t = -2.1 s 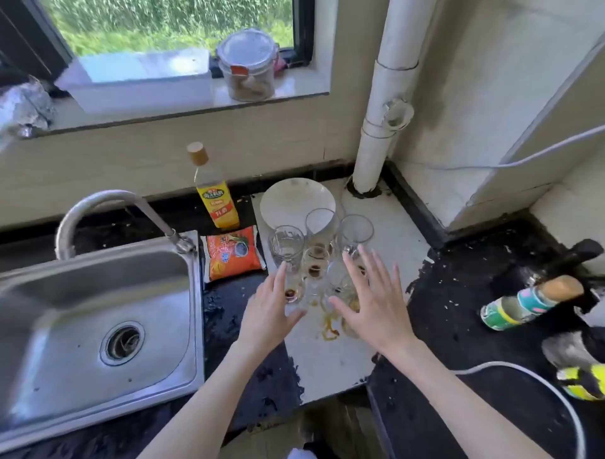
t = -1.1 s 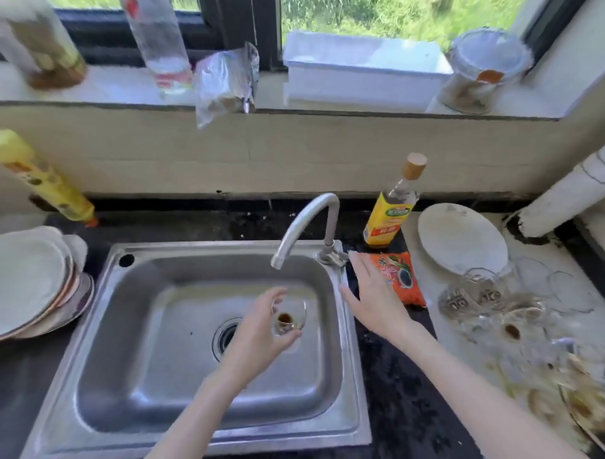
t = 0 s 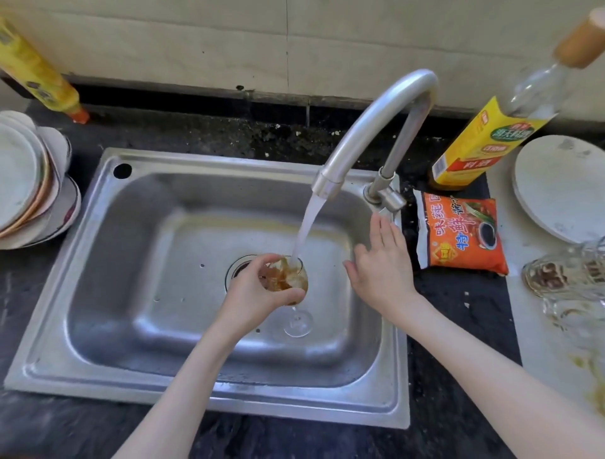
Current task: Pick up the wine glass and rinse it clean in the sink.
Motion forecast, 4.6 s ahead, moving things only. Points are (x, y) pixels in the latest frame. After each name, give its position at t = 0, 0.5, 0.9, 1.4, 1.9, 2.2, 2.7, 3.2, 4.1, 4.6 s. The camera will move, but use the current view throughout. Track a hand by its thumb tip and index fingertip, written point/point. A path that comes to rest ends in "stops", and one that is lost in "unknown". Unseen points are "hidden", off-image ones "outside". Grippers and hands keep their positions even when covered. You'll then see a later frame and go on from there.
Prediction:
small clear wine glass: (287, 282) (297, 304) (298, 293) (302, 282) (325, 292) (325, 274) (302, 286) (307, 281) stops
left hand: (308, 298)/(284, 258) (301, 280)/(277, 278) (291, 280)/(289, 270) (290, 281)/(282, 259) (315, 282)/(308, 268) (316, 261)/(318, 252) (295, 270)/(287, 250) (302, 270)/(297, 248) (302, 274)/(293, 248) (304, 302)/(305, 304)
right hand: (351, 277)/(371, 269) (298, 303)/(299, 302) (299, 287)/(296, 280) (320, 259)/(293, 273) (331, 270)/(316, 292) (328, 260)/(315, 269) (311, 257)/(280, 284) (320, 252)/(284, 276) (320, 242)/(278, 287) (311, 242)/(285, 267)

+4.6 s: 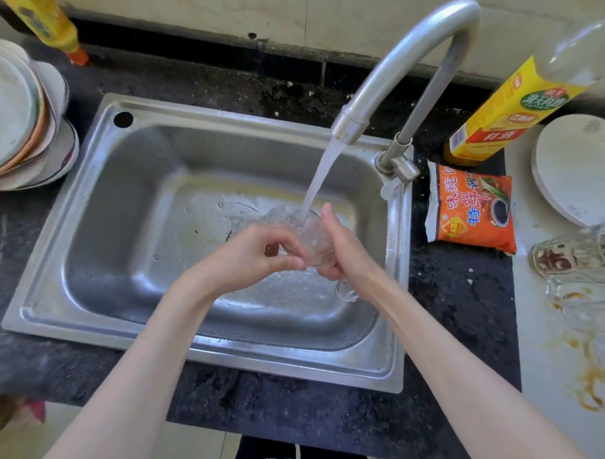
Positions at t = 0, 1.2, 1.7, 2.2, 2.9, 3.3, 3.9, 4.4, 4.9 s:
small clear wine glass: (313, 243) (314, 244) (311, 237) (314, 237) (311, 246) (302, 239) (295, 225) (263, 208) (284, 192)
left hand: (308, 263)/(309, 265) (307, 268)/(306, 263) (309, 255)/(295, 247) (306, 248)/(302, 243) (306, 270)/(299, 263) (290, 215)/(290, 220) (279, 190)/(283, 204) (236, 188)/(240, 197) (294, 193)/(260, 158)
right hand: (320, 204)/(290, 229) (316, 203)/(299, 238) (317, 201)/(290, 229) (318, 206)/(298, 221) (314, 208)/(287, 241) (315, 212)/(277, 231) (310, 222)/(286, 257) (308, 191)/(299, 205) (308, 242)/(297, 232)

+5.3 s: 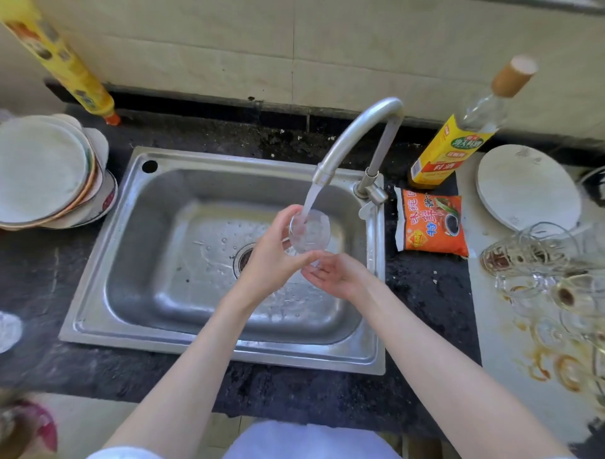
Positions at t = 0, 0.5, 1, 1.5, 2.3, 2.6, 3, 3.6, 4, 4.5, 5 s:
small clear wine glass: (309, 235) (309, 228) (302, 228) (310, 215) (313, 233) (314, 250) (328, 256) (466, 413) outside hidden hidden
left hand: (324, 253)/(311, 209) (325, 248)/(307, 208) (317, 250)/(300, 210) (322, 241)/(306, 199) (336, 252)/(308, 213) (317, 269)/(294, 234) (322, 273)/(298, 234) (364, 352)/(349, 314) outside unknown
right hand: (315, 267)/(306, 250) (350, 228)/(346, 227) (358, 220)/(350, 219) (397, 186)/(379, 185) (309, 250)/(303, 250) (344, 225)/(334, 230) (344, 228)/(338, 231) (454, 359)/(441, 361) outside unknown

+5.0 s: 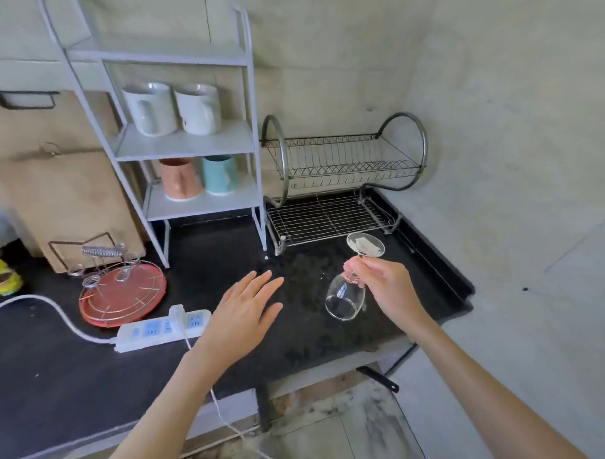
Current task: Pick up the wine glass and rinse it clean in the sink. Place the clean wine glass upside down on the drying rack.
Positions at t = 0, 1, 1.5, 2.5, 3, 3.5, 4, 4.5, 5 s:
small clear wine glass: (349, 287) (297, 137) (296, 142) (300, 150) hidden hidden hidden hidden hidden
left hand: (282, 302)/(281, 277) (288, 163)/(283, 143) (293, 160)/(284, 140) (245, 267)/(226, 247) outside outside outside outside outside
right hand: (351, 264)/(344, 276) (292, 135)/(291, 146) (289, 138)/(286, 143) (260, 239)/(250, 213) outside outside outside outside outside

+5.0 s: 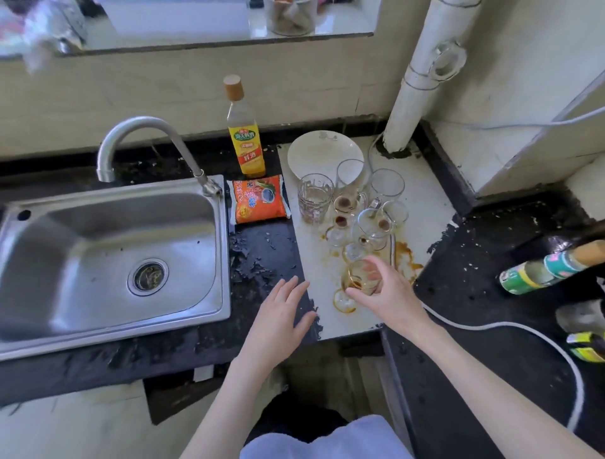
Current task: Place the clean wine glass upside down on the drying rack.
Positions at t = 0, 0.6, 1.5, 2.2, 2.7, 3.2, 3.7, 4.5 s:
small clear wine glass: (360, 279) (200, 271) (140, 236) (141, 242) (144, 248) (144, 254) (146, 255) (137, 230)
metal faucet handle: (212, 188) (212, 188) (201, 185) (201, 184) (193, 183) stops
left hand: (314, 308)/(308, 273) (201, 294)/(182, 256) (141, 237)/(128, 221) (144, 242)/(130, 226) (146, 244)/(133, 233) (143, 242)/(137, 245) (139, 237)/(144, 247) (137, 234)/(127, 217)
right hand: (345, 288)/(360, 253) (178, 280)/(183, 248) (195, 191)/(209, 176) (198, 217)/(202, 196) (194, 219)/(202, 197) (173, 229)/(179, 232) (146, 237)/(150, 242) (135, 227)/(137, 217)

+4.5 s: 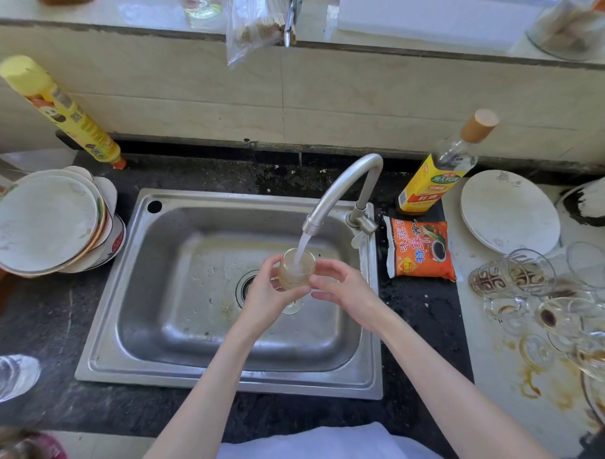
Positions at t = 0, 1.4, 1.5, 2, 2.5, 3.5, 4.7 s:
small clear wine glass: (297, 273) (289, 279) (289, 276) (294, 272) (299, 275) (306, 277) (311, 278)
left hand: (313, 290)/(294, 259) (288, 283)/(277, 271) (290, 282)/(279, 269) (290, 281)/(285, 262) (291, 281)/(288, 261) (304, 263)/(293, 245) (301, 298)/(310, 296)
right hand: (308, 278)/(308, 264) (301, 269)/(288, 268) (299, 269)/(288, 265) (304, 267)/(303, 254) (315, 256)/(292, 260) (322, 245)/(281, 263) (314, 240)/(295, 263)

